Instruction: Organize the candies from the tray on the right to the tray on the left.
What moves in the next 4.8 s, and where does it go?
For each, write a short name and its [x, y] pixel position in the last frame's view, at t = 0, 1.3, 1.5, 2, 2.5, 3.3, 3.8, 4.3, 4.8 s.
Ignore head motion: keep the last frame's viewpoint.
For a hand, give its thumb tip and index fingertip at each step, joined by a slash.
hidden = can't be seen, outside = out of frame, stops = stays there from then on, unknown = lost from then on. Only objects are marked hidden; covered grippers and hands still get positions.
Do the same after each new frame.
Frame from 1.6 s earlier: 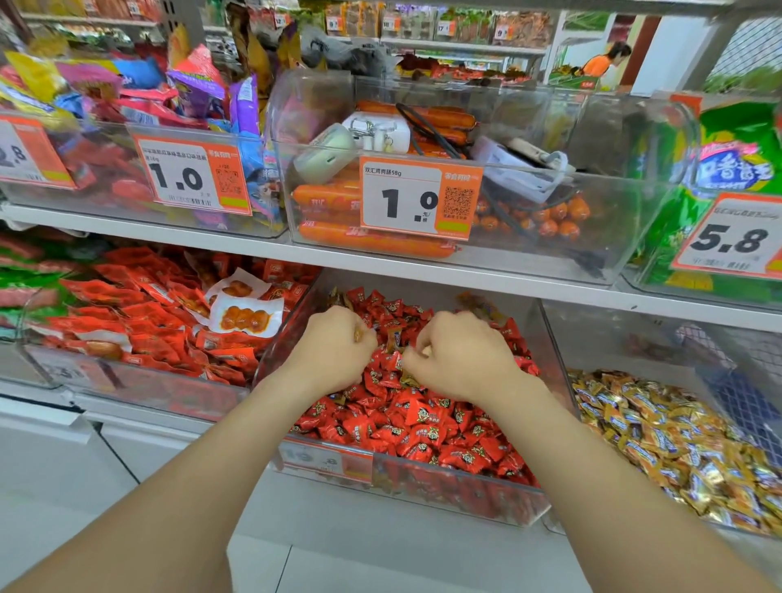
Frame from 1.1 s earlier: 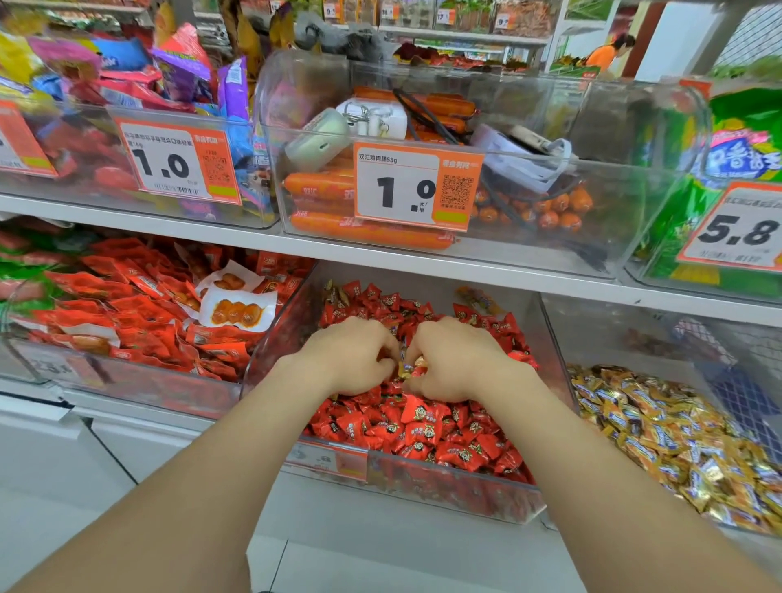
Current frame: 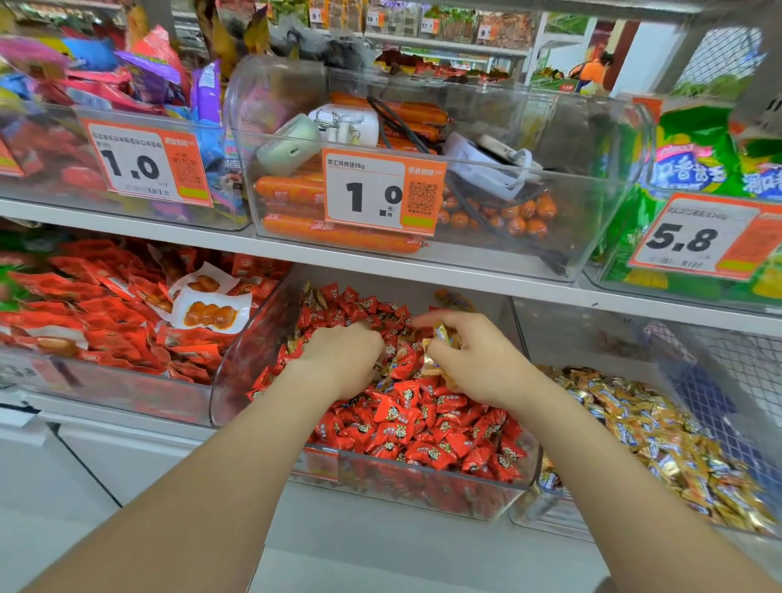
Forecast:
small bunch of gold-wrapped candies: [437, 346] [386, 363] [396, 353] [419, 359] [460, 347] [687, 411] hidden hidden hidden
small bunch of gold-wrapped candies: hidden hidden hidden [353, 338] [399, 348] [625, 385] hidden hidden hidden
left hand: [378, 370]/[376, 356] [351, 369]/[367, 357] [354, 369]/[372, 360] [352, 335]/[331, 350] [404, 340]/[407, 372] [643, 394]/[613, 383] [529, 348]/[530, 354] [345, 347]/[304, 331] [348, 308]/[333, 333]
right hand: [436, 339]/[412, 329] [369, 379]/[372, 358] [371, 370]/[381, 361] [407, 361]/[419, 375] [442, 339]/[472, 359] [689, 421]/[660, 396] [577, 383]/[556, 368] [360, 373]/[364, 348] [363, 379]/[382, 328]

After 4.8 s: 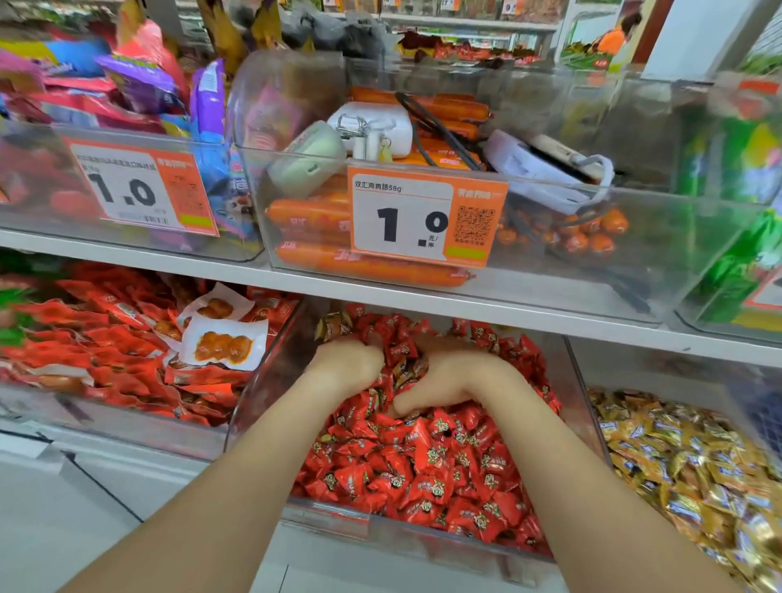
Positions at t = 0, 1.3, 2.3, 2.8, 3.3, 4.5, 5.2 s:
handful of red and gold candies: [401, 367] [408, 404] hidden hidden hidden hidden hidden
bunch of gold-wrapped candies: hidden hidden [464, 376] [485, 365] [454, 402] [467, 363] [459, 368]
bunch of gold-wrapped candies: hidden hidden hidden hidden [384, 408] [369, 423] hidden
left hand: [374, 331]/[357, 355] [373, 423]/[401, 368] [339, 386]/[383, 378] [389, 439]/[385, 399] [386, 410]/[386, 399] [377, 428]/[376, 424] [361, 374]/[362, 396]
right hand: [392, 415]/[411, 350] [416, 447]/[415, 383] [458, 354]/[446, 342] [451, 349]/[449, 370] [442, 417]/[449, 417] [451, 368]/[472, 370] [434, 364]/[435, 364]

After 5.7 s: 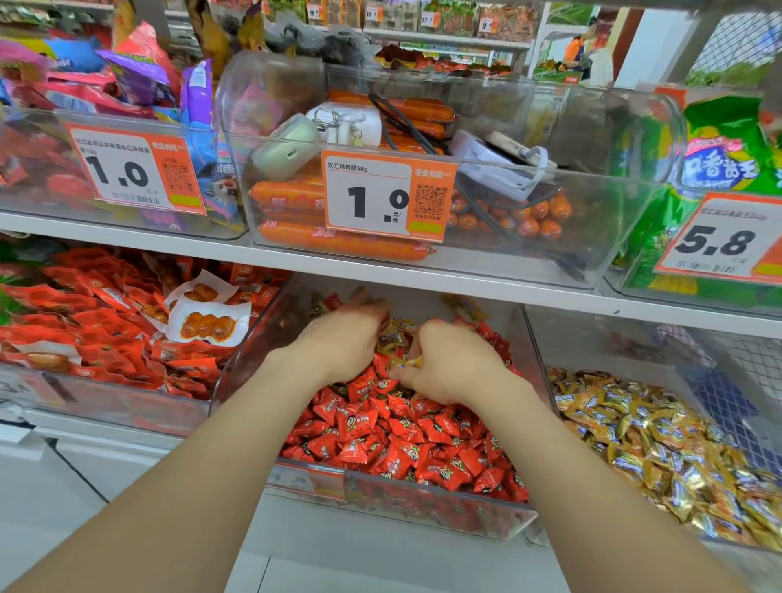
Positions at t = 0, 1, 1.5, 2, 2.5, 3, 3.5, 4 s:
bunch of gold-wrapped candies: [413, 357] [430, 361] [443, 353] [440, 350] [466, 359] [488, 371] [535, 367] [721, 444]
bunch of gold-wrapped candies: hidden [367, 354] [356, 334] [388, 355] [365, 337] [383, 371] [422, 375] [686, 428]
left hand: [370, 330]/[386, 317] [392, 371]/[364, 356] [392, 337]/[355, 353] [401, 371]/[394, 341] [376, 305]/[371, 318] [414, 346]/[403, 355] [453, 350]/[436, 355] [696, 414]/[697, 421]
right hand: [388, 371]/[417, 356] [407, 364]/[415, 364] [413, 356]/[422, 360] [428, 343]/[437, 352] [455, 352]/[464, 368] [479, 360]/[476, 367] [522, 355]/[525, 379] [675, 462]/[664, 417]

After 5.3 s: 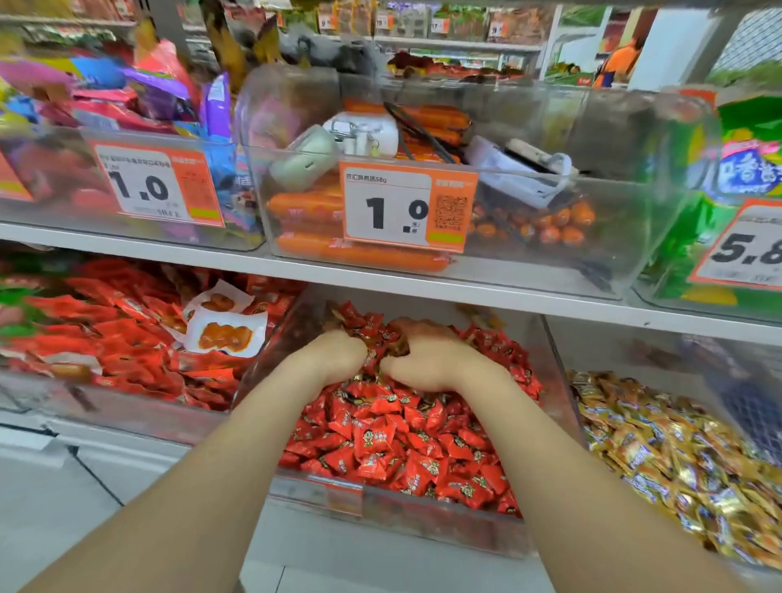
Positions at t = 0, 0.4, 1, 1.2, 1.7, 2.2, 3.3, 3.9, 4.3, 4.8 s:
handful of red and gold candies: [381, 348] [376, 351] [409, 368] [398, 410] [384, 419] [391, 437] hidden hidden hidden hidden
bunch of gold-wrapped candies: hidden hidden hidden hidden hidden hidden hidden [450, 379] [467, 377] [479, 369]
left hand: [354, 346]/[358, 359] [372, 308]/[354, 327] [407, 370]/[391, 355] [398, 443]/[390, 370] [385, 470]/[365, 362] [373, 433]/[385, 403] [388, 480]/[380, 427] [381, 376]/[395, 384] [362, 361]/[405, 331] [397, 384]/[417, 345]
right hand: [382, 363]/[387, 338] [371, 387]/[383, 347] [403, 438]/[388, 332] [429, 484]/[390, 379] [398, 467]/[367, 363] [416, 463]/[401, 408] [413, 465]/[401, 439] [443, 394]/[430, 374] [464, 379]/[471, 404] [451, 354]/[475, 391]

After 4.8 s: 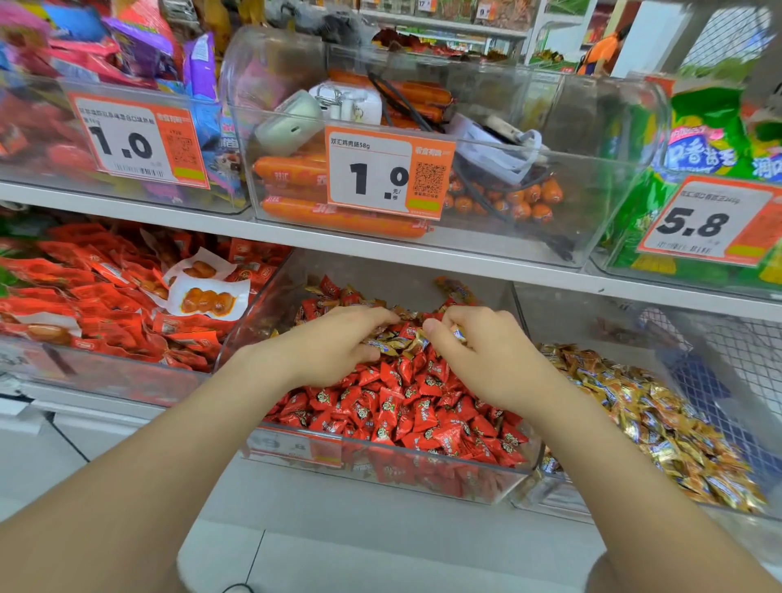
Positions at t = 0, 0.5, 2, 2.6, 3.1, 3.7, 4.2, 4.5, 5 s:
bunch of gold-wrapped candies: [452, 333] hidden [385, 329] [406, 315] [391, 359] [380, 351] [341, 357] [354, 351] [499, 328]
bunch of gold-wrapped candies: hidden [384, 344] [334, 350] [336, 347] [310, 340] [279, 356] [287, 348] [297, 336] [381, 372]
left hand: [376, 350]/[396, 315] [389, 353]/[391, 350] [335, 359]/[337, 352] [337, 352]/[339, 342] [328, 348]/[316, 328] [308, 377]/[280, 361] [292, 352]/[271, 353] [309, 345]/[311, 316] [392, 396]/[378, 370]
right hand: [427, 319]/[448, 354] [415, 337]/[408, 328] [369, 332]/[371, 335] [394, 308]/[397, 304] [355, 374]/[391, 377] [358, 376]/[391, 372] [315, 372]/[347, 374] [337, 346]/[359, 355] [474, 323]/[471, 344]

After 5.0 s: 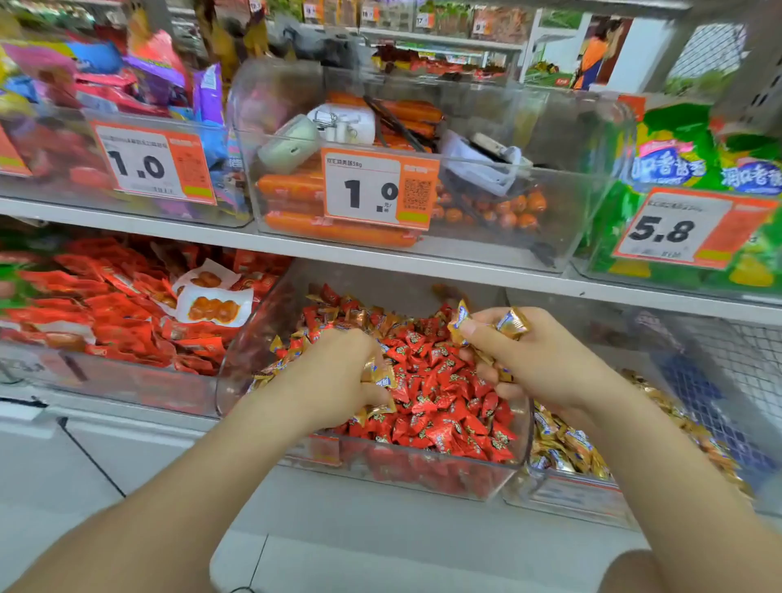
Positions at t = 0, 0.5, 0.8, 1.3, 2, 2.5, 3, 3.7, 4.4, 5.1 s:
bunch of gold-wrapped candies: [486, 330] [586, 383] hidden hidden hidden hidden hidden hidden hidden hidden
bunch of gold-wrapped candies: [376, 374] [417, 356] [615, 387] [639, 395] hidden hidden hidden hidden hidden hidden
handful of red and gold candies: hidden hidden hidden hidden [361, 334] [355, 312] [389, 328] [364, 368] [369, 387] [369, 387]
left hand: [387, 397]/[374, 372] [429, 369]/[431, 349] [644, 406]/[643, 386] [645, 398]/[638, 392] [345, 313]/[319, 335] [342, 285]/[329, 319] [399, 296]/[379, 306] [383, 418]/[361, 338] [372, 392]/[368, 356] [348, 320]/[366, 326]
right hand: [463, 326]/[461, 346] [569, 404]/[561, 350] [658, 381]/[640, 374] [676, 397]/[659, 394] [354, 364]/[358, 343] [343, 365]/[367, 334] [396, 390]/[391, 311] [400, 445]/[369, 336] [383, 408]/[367, 348] [417, 334]/[402, 333]

